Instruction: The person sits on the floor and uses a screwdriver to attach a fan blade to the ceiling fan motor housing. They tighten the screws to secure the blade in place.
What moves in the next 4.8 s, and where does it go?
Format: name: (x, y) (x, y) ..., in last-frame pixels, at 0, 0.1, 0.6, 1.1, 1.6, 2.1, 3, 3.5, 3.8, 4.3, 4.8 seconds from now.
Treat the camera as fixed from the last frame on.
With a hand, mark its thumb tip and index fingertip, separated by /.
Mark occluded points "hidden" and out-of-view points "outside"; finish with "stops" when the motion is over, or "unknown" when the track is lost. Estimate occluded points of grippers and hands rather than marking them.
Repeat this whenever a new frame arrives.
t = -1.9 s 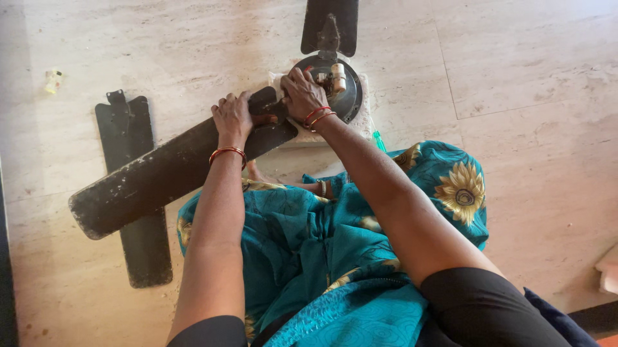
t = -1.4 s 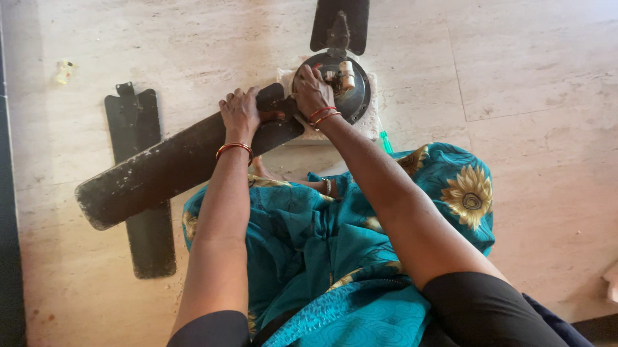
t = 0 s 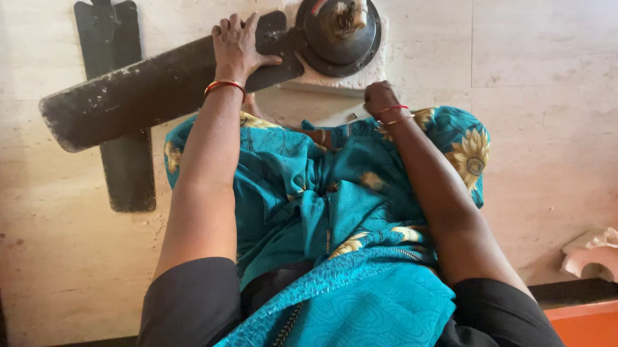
dark fan blade with chipped paint: (172, 85) (172, 83) (162, 81) (156, 78) (158, 75) stops
small metal screw: (351, 117) (351, 117) hidden hidden hidden (328, 78) (298, 32) (296, 31) (296, 33) hidden hidden
left hand: (278, 64)/(254, 13) (278, 65)/(253, 12) (276, 80)/(256, 8) (267, 91)/(259, 14) stops
right hand: (366, 105)/(367, 100) (361, 112)/(364, 104) (341, 102)/(336, 97) (343, 109)/(335, 103) (338, 110)/(337, 105) (331, 78)/(328, 75) (301, 34)/(297, 26) (299, 36)/(294, 26) (298, 36)/(295, 28) (293, 42)/(295, 37) (287, 42)/(300, 37)

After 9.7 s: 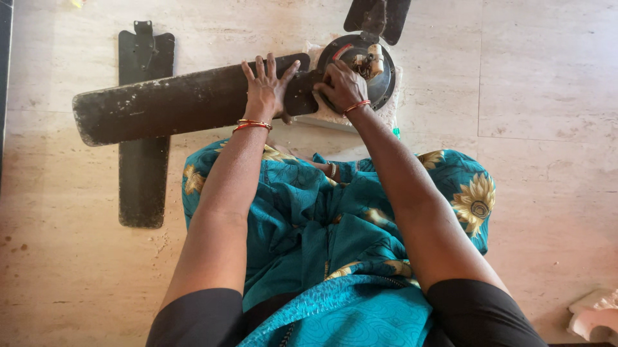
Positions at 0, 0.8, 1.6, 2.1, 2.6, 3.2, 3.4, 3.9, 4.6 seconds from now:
dark fan blade with chipped paint: (196, 100) (199, 99) (200, 98) (199, 100) (198, 99) (194, 104) (194, 102) (192, 102) (188, 112)
left hand: (290, 127)/(297, 60) (290, 124)/(300, 59) (293, 125)/(301, 59) (294, 127)/(301, 60) (294, 126)/(301, 58) (304, 124)/(313, 65) (304, 124)/(312, 66) (305, 122)/(315, 61) (302, 134)/(312, 65)
right hand: (318, 88)/(330, 81) (326, 86)/(327, 85) (328, 88)/(331, 84) (328, 88)/(331, 84) (328, 89)/(329, 82) (325, 96)/(329, 84) (323, 90)/(328, 84) (324, 88)/(327, 83) (321, 97)/(324, 92)

